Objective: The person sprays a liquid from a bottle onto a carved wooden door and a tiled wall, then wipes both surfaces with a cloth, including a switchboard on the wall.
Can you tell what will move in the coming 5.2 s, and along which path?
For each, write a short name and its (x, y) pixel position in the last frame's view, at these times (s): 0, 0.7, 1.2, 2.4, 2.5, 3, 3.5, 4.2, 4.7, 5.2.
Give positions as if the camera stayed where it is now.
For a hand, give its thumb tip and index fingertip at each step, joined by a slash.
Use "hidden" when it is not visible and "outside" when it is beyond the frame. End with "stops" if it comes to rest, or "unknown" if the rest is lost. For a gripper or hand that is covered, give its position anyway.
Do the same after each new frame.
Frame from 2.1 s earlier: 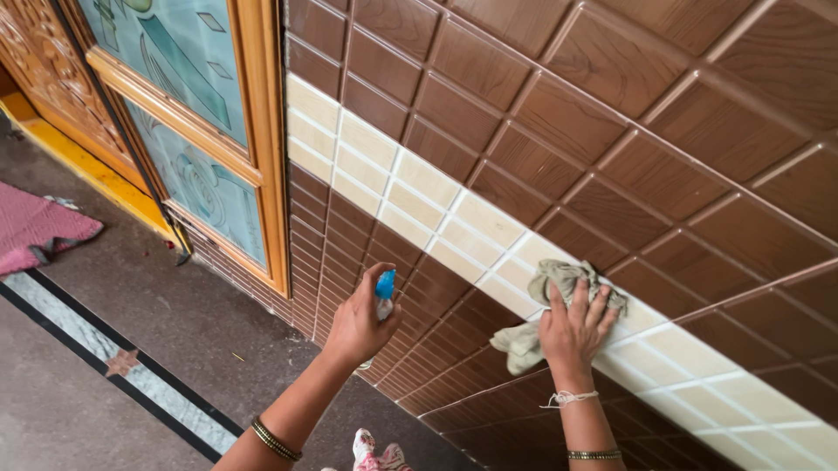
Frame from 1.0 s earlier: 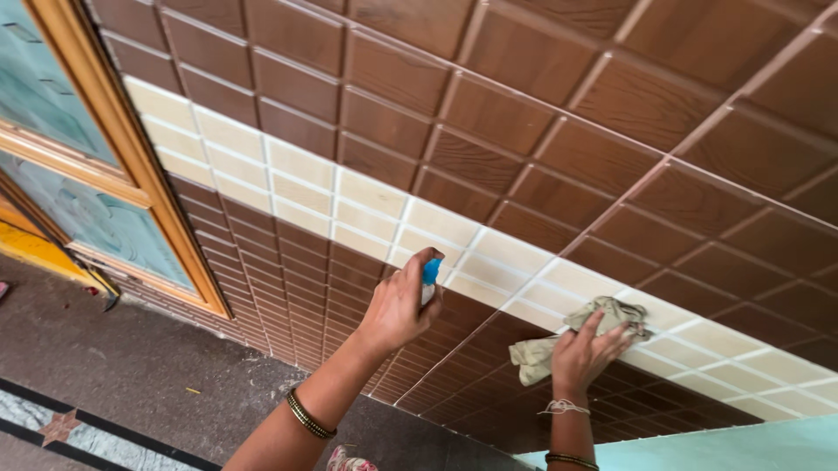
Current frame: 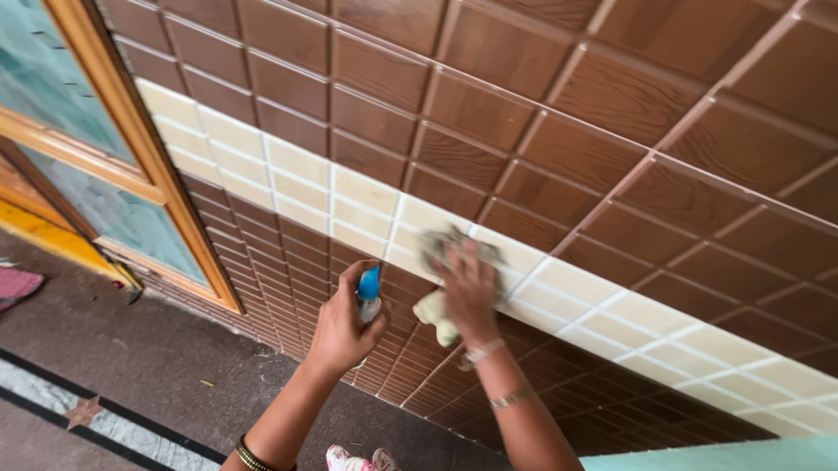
small clear spray bottle with blue nozzle: (368, 304) (444, 325) (489, 347) (612, 373) (612, 377) (546, 381) (476, 389) (535, 395) (491, 394) (544, 393)
pale grey-green cloth: (456, 275) (590, 323) (583, 329) (753, 413) (791, 435) (642, 359) (499, 291) (760, 413) (575, 307) (659, 355)
left hand: (385, 306)/(365, 260) (459, 328)/(451, 284) (502, 352)/(495, 306) (621, 380)/(625, 335) (620, 383)/(622, 337) (556, 383)/(548, 340) (490, 383)/(474, 342) (547, 393)/(538, 352) (504, 393)/(491, 350) (555, 396)/(547, 351)
right hand: (450, 277)/(428, 249) (549, 321)/(591, 296) (574, 327)/(565, 308) (744, 402)/(804, 400) (792, 421)/outside (602, 344)/(632, 320) (483, 295)/(460, 276) (707, 404)/(753, 389) (523, 311)/(539, 278) (648, 349)/(657, 334)

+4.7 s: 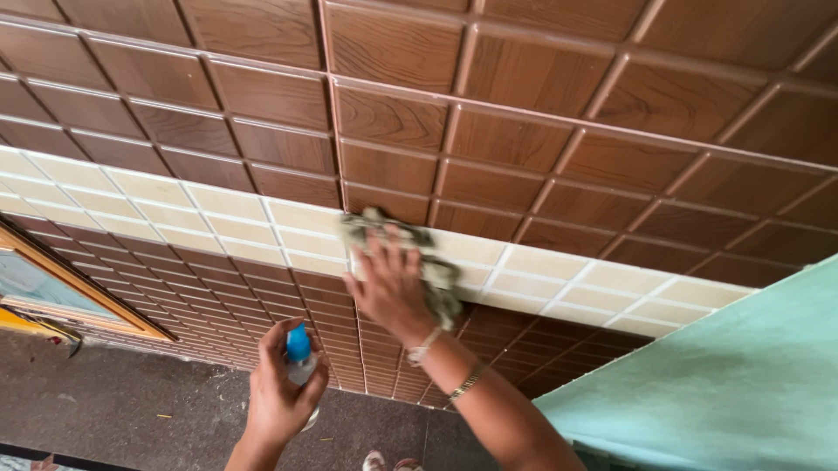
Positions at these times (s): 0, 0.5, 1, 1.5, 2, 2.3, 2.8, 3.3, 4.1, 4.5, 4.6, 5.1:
small clear spray bottle with blue nozzle: (300, 365) (367, 350) (410, 356) (425, 320) (391, 259) (339, 305) (312, 336) (322, 333) (323, 340) (326, 349) (325, 346) (247, 338)
pale grey-green cloth: (403, 258) (510, 286) (667, 316) (762, 190) (715, 168) (423, 217) (597, 249) (561, 195) (496, 264) (558, 17) (488, 55) (425, 244)
left hand: (322, 360)/(292, 320) (385, 351)/(362, 308) (425, 353)/(409, 314) (443, 321)/(422, 274) (416, 253)/(382, 206) (360, 296)/(313, 259) (332, 322)/(286, 287) (341, 326)/(302, 286) (339, 336)/(306, 293) (345, 345)/(308, 302) (345, 339)/(305, 297) (275, 336)/(230, 286)
right hand: (347, 274)/(359, 237) (497, 283)/(509, 266) (667, 301)/(718, 291) (723, 174)/(806, 139) (646, 157)/(708, 115) (378, 210)/(376, 183) (592, 230)/(588, 212) (532, 193)/(569, 139) (464, 261)/(491, 223) outside (424, 64)/outside (427, 210)/(404, 179)

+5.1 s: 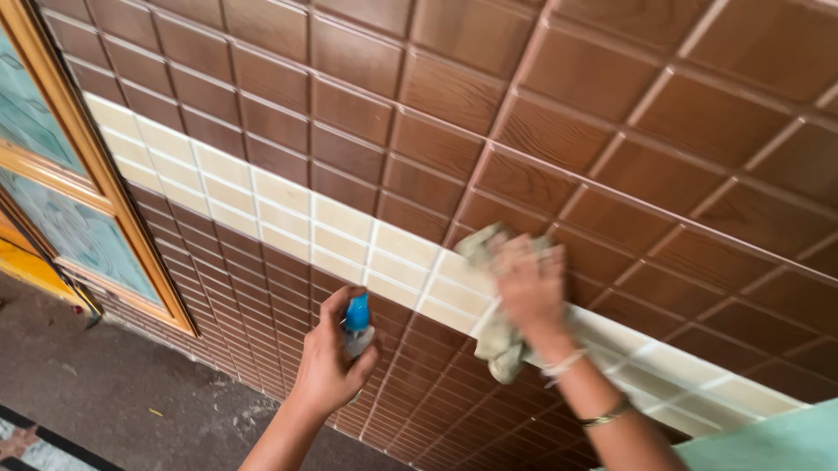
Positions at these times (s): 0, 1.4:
small clear spray bottle with blue nozzle: (356, 335) (240, 223)
pale grey-green cloth: (508, 290) (430, 174)
left hand: (376, 340)/(355, 286) (263, 225)/(236, 175)
right hand: (513, 262)/(505, 231) (434, 164)/(426, 130)

